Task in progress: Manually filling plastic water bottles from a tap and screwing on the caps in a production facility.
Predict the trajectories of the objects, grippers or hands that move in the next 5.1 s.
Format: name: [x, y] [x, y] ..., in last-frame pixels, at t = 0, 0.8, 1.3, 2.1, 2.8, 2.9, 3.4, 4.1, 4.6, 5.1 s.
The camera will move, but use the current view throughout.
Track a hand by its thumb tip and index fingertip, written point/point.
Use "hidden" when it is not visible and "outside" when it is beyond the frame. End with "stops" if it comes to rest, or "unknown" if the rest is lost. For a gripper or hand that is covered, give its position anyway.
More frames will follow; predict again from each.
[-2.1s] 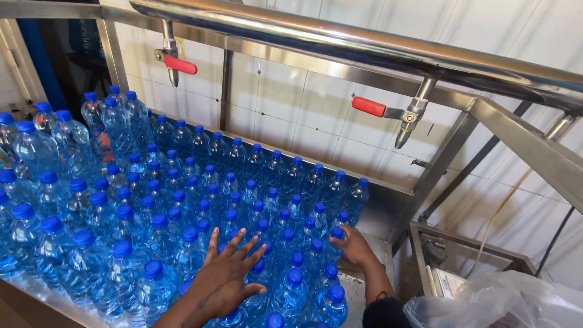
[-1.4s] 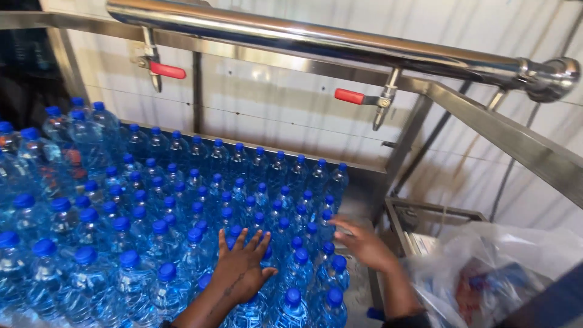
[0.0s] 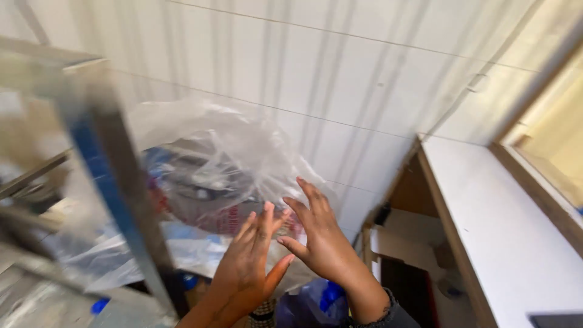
left hand: [292, 257]/[270, 208] outside unknown
right hand: [278, 240]/[284, 201] outside unknown

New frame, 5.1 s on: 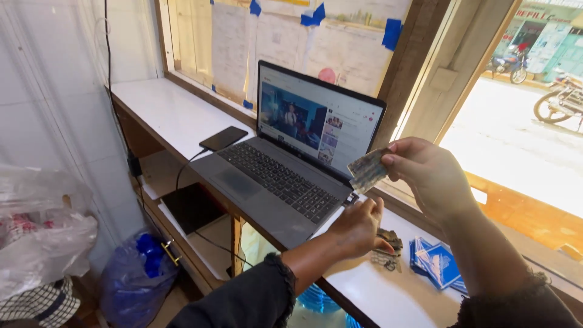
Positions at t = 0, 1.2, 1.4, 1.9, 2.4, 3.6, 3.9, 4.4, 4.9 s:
bundle of clear printed cap seals: [368, 169] [87, 200] outside outside outside hidden hidden hidden hidden
left hand: [391, 253]/[380, 201] [104, 176]/[92, 176] outside outside outside unknown
right hand: [382, 157]/[386, 154] [108, 195]/[113, 169] outside outside outside unknown

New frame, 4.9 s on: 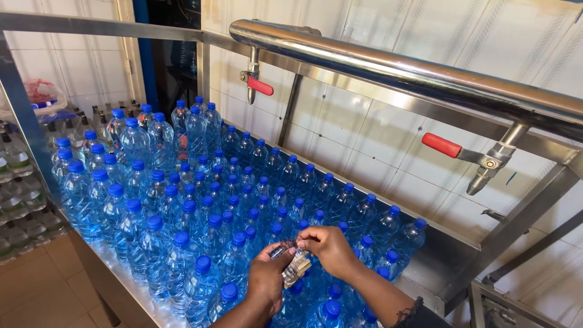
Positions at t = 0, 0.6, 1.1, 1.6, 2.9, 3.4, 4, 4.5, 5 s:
clear plastic cap seal: [292, 244] [314, 222] [406, 203] [400, 201] [405, 207] [391, 203] hidden hidden hidden
left hand: [295, 247]/[292, 243] [288, 248]/[286, 245] [287, 244]/[286, 240] [287, 244]/[283, 240] [285, 245]/[283, 240] [284, 243]/[282, 239] [283, 242]/[281, 237] [284, 245]/[277, 246] [287, 245]/[283, 245]
right hand: [297, 242]/[297, 247] [321, 223]/[319, 218] [412, 205]/[413, 207] [405, 200]/[397, 206] [428, 196]/[402, 201] [393, 202]/[394, 203] [375, 211]/[389, 196] [287, 249]/[290, 241] [289, 246]/[292, 247]

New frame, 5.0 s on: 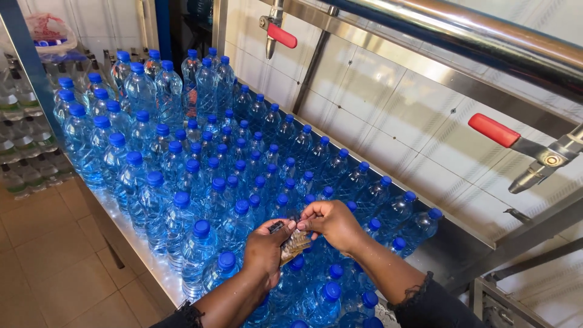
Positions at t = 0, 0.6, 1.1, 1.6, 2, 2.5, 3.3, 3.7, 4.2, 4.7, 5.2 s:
bundle of clear printed cap seals: [291, 240] [289, 243] [288, 242] [286, 242] [284, 241] [283, 239] [253, 226] [222, 228] [226, 229] [236, 238] [231, 223]
clear plastic cap seal: [297, 220] [296, 227] [395, 180] [388, 177] [389, 177] hidden hidden hidden hidden hidden hidden
left hand: [295, 222]/[290, 221] [296, 226]/[290, 226] [292, 225]/[287, 223] [291, 225]/[284, 222] [289, 224]/[284, 222] [286, 222]/[279, 220] [259, 207]/[262, 204] [232, 208]/[240, 205] [233, 206]/[241, 206] [237, 212]/[252, 209] [216, 198]/[249, 199]
right hand: [297, 223]/[300, 224] [302, 228]/[298, 225] [395, 177]/[389, 177] [391, 175]/[388, 173] [391, 175]/[389, 175] [388, 186]/[382, 163] [269, 216]/[276, 209] [229, 221]/[234, 217] [229, 229]/[231, 226] [229, 237]/[248, 227] [233, 218]/[242, 212]

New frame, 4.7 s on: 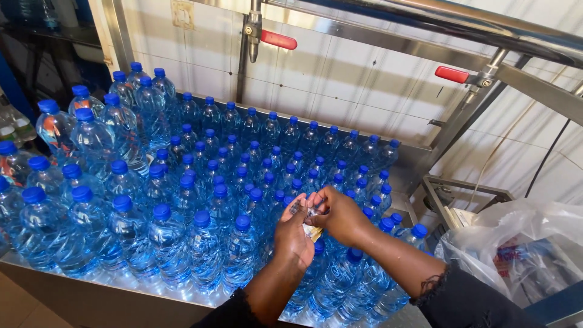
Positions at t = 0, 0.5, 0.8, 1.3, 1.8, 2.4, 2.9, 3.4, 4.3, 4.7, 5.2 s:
bundle of clear printed cap seals: [310, 221] [310, 210] [307, 216] [300, 230] [294, 245] [297, 249] [279, 215] [242, 210] [230, 194] [192, 190] [195, 189]
clear plastic cap seal: hidden hidden hidden hidden [311, 241] [318, 240] [353, 136] [331, 130] hidden hidden hidden
left hand: [303, 201]/[302, 195] [297, 196]/[310, 186] [312, 206]/[311, 187] [314, 223]/[318, 219] [306, 233]/[309, 232] [311, 239]/[313, 237] [289, 201]/[289, 205] [248, 199]/[250, 202] [237, 179]/[234, 181] [207, 180]/[205, 181] [205, 175]/[206, 177]
right hand: [307, 223]/[315, 208] [306, 207]/[309, 199] [308, 213]/[308, 216] [314, 226]/[313, 230] [312, 240]/[313, 234] [327, 235]/[323, 238] [356, 137]/[354, 132] [332, 127]/[332, 127] [269, 153]/[268, 154] [214, 174]/[212, 180] [213, 178]/[213, 178]

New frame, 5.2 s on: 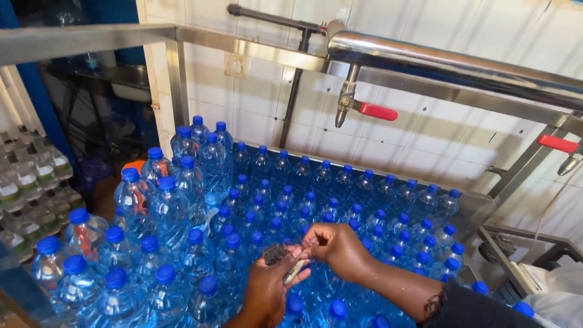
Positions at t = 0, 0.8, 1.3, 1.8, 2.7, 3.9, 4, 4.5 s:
bundle of clear printed cap seals: [285, 261] [283, 245] [270, 253] [274, 251] [270, 243] [267, 253] stops
clear plastic cap seal: [305, 250] [352, 177] [368, 170] hidden hidden hidden hidden hidden
clear plastic cap seal: hidden hidden hidden hidden [286, 227] [348, 165] [348, 165] hidden
left hand: [296, 247]/[294, 247] [297, 234]/[294, 239] [276, 244]/[278, 244] [276, 235]/[277, 238] [280, 229]/[276, 231] [268, 241]/[271, 240] stops
right hand: [302, 248]/[304, 250] [357, 179]/[348, 178] [371, 167]/[368, 170] [374, 177]/[365, 163] [287, 223]/[286, 224] [347, 161]/[346, 162] [349, 162]/[348, 161] [350, 175]/[338, 159]

